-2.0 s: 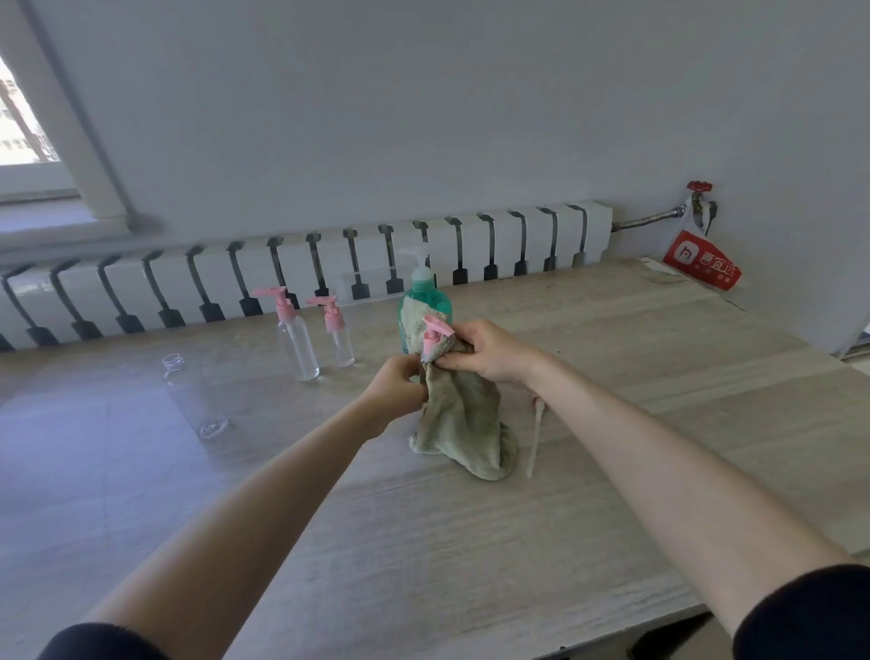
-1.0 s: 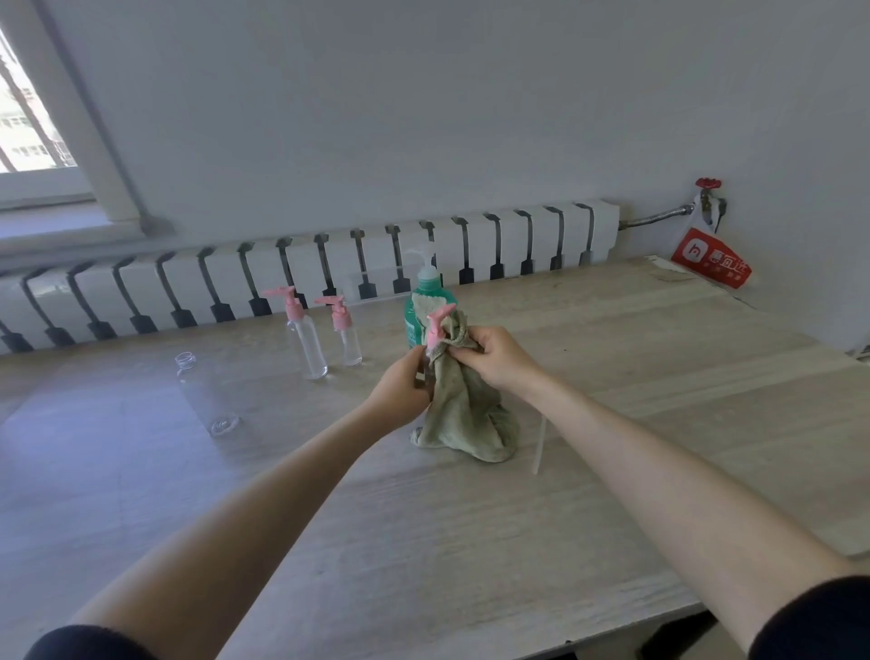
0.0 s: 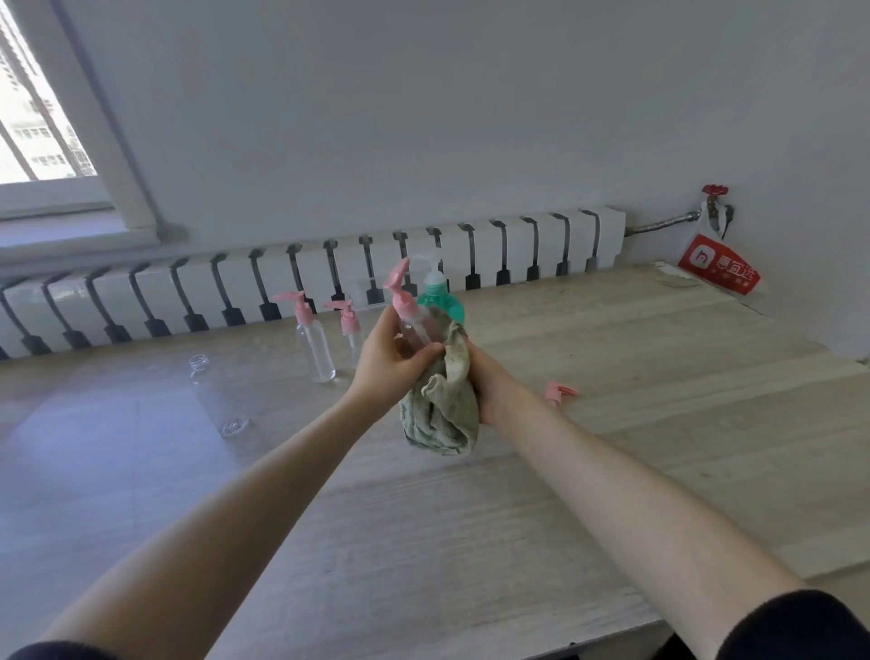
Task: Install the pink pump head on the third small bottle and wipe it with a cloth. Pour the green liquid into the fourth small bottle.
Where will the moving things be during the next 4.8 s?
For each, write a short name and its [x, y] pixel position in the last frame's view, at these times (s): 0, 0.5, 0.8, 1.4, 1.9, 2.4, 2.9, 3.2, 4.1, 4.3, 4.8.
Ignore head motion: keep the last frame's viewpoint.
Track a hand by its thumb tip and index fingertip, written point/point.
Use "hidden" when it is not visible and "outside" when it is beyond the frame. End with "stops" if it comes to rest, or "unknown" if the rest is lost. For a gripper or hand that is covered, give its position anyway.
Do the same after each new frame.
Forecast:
olive green cloth: [442, 401] [456, 428] [457, 381] [435, 405] [436, 410] [487, 377] [525, 293] [502, 310] stops
small clear bottle with pink pump: [416, 316] [437, 329] [414, 343] [414, 348] [409, 339] [403, 347] [408, 345] [391, 351] [377, 316] [372, 325] [371, 332]
left hand: [440, 346]/[426, 315] [449, 363]/[451, 334] [434, 369]/[420, 358] [423, 372]/[423, 366] [436, 359]/[420, 340] [425, 358]/[403, 346] [429, 354]/[407, 341] [410, 361]/[389, 348] [363, 345]/[343, 317] [329, 333]/[324, 307] [247, 350]/[189, 313]
right hand: [442, 324]/[414, 349] [444, 360]/[438, 380] [470, 303]/[445, 323] [411, 355]/[408, 354] [441, 341]/[419, 357] [478, 312]/[485, 330] [534, 311]/[528, 302] [513, 267]/[511, 273] [373, 265]/[362, 271] [372, 281]/[363, 280] [355, 287]/[347, 260]

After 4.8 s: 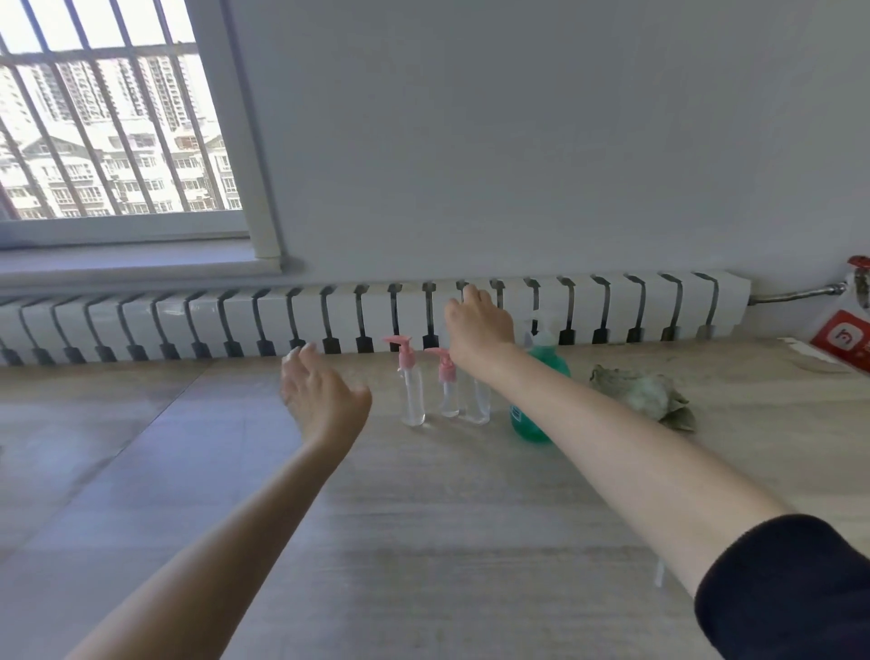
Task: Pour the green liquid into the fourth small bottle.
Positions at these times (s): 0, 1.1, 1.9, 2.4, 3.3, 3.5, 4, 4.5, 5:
small clear bottle with pink pump: [474, 386] [487, 371] stops
small clear bottle without cap: [307, 406] [482, 368] [506, 364] [507, 365] [515, 361] stops
green pump bottle: [538, 382] [548, 402] [553, 414] [551, 416] stops
left hand: [353, 389]/[309, 348] [514, 378]/[487, 349] [533, 375]/[513, 344] [534, 374]/[516, 342] [541, 373]/[521, 349] [542, 373]/[519, 349] [537, 380]/[519, 355] [538, 373]/[519, 351] [536, 376]/[526, 358]
right hand: [462, 339]/[457, 312] [527, 321]/[520, 323] [560, 330]/[559, 334] [554, 338]/[553, 340] [545, 318]/[525, 357] [552, 320]/[534, 363] [547, 334]/[552, 340] [552, 318]/[543, 346] [555, 329]/[556, 343]

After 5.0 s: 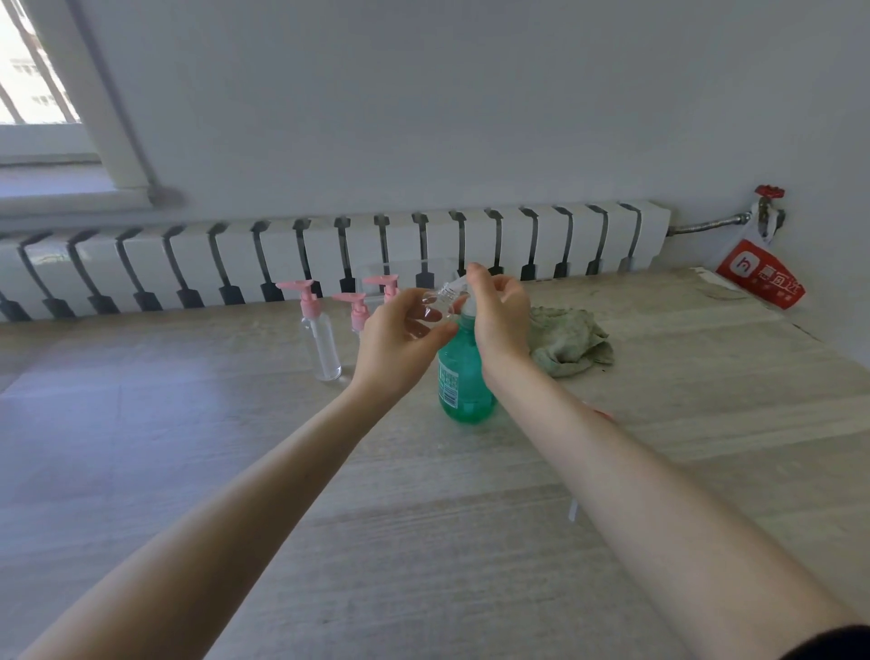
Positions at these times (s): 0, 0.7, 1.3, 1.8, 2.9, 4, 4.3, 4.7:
left hand: [453, 321]/[442, 301] [455, 317]/[440, 294] [453, 315]/[434, 287] stops
right hand: [473, 266]/[476, 282] [477, 256]/[467, 284] [476, 264]/[453, 304] [468, 278]/[455, 301] [464, 274]/[474, 294] [477, 265]/[471, 295] [468, 272]/[478, 296] [474, 271]/[480, 302]

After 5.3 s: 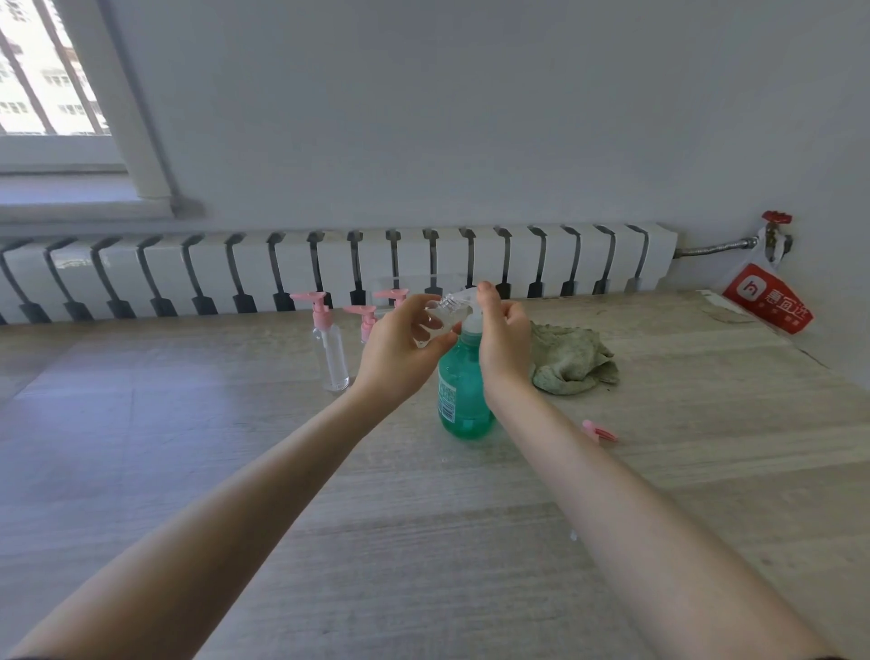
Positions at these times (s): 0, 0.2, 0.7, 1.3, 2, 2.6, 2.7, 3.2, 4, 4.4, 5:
left hand: [457, 330]/[440, 297] [454, 334]/[439, 300] [454, 336]/[438, 303] [457, 330]/[441, 300] [453, 337]/[438, 304] [446, 330]/[431, 300] [444, 331]/[429, 298] [442, 336]/[427, 301] [435, 341]/[426, 298] stops
right hand: [481, 284]/[481, 315] [475, 287]/[488, 313] [476, 289]/[486, 317] [479, 284]/[481, 315] [471, 290]/[482, 312] [469, 282]/[473, 313] [468, 285]/[474, 314] [463, 294]/[478, 310] [467, 282]/[473, 311] [465, 294]/[479, 311] [469, 279]/[470, 316]

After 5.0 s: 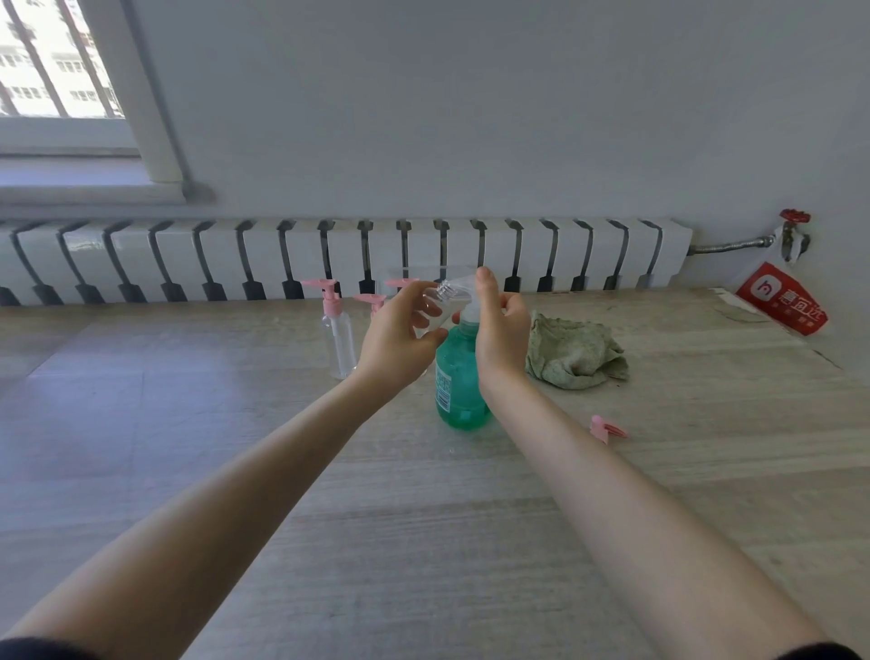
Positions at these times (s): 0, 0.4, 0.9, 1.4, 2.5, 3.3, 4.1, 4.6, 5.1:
right hand: [483, 269]/[481, 307] [478, 276]/[486, 303] [474, 285]/[496, 304] [480, 270]/[481, 308] [468, 278]/[478, 304] [471, 268]/[441, 316] [466, 269]/[442, 321] [466, 265]/[438, 320] [462, 273]/[442, 320]

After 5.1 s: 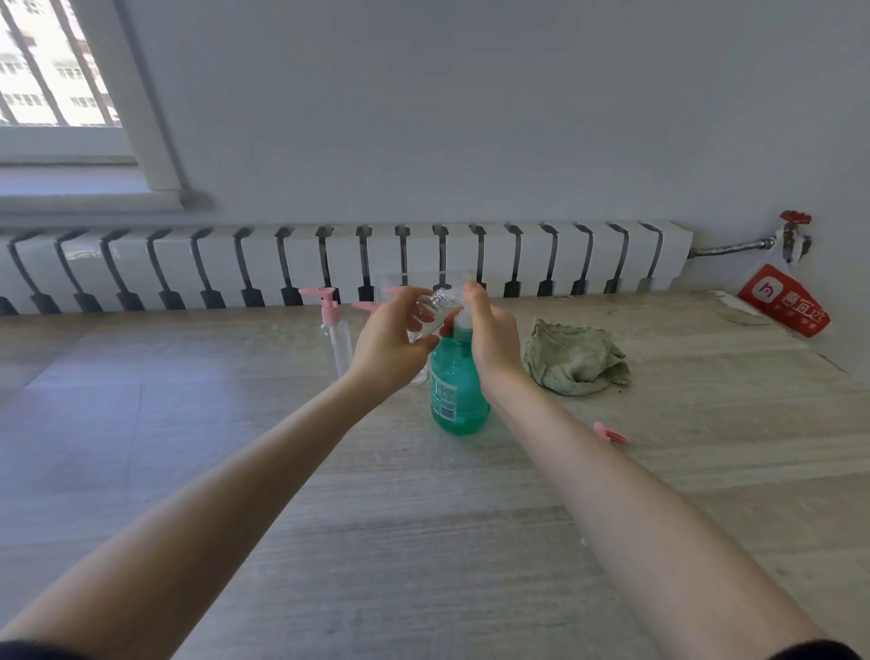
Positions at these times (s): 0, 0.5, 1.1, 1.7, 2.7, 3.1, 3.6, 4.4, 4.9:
small clear bottle without cap: [428, 314] [428, 317] [427, 311] [427, 318] [426, 313] [426, 316] [427, 309] [405, 315] [411, 317]
green pump bottle: [459, 374] [459, 374] [457, 372] [457, 375] [456, 375] [454, 375] [438, 373] [461, 369] [462, 367]
left hand: [439, 334]/[432, 293] [440, 336]/[433, 296] [436, 330]/[431, 290] [437, 337]/[432, 299] [441, 329]/[432, 293] [436, 335]/[429, 293] [443, 326]/[436, 287] [431, 344]/[418, 313] [425, 349]/[415, 311]
right hand: [461, 281]/[441, 328] [459, 281]/[442, 328] [461, 275]/[434, 330] [460, 286]/[442, 325] [458, 275]/[430, 327] [458, 285]/[436, 327] [475, 282]/[448, 322] [463, 258]/[468, 291] [473, 238]/[463, 265]

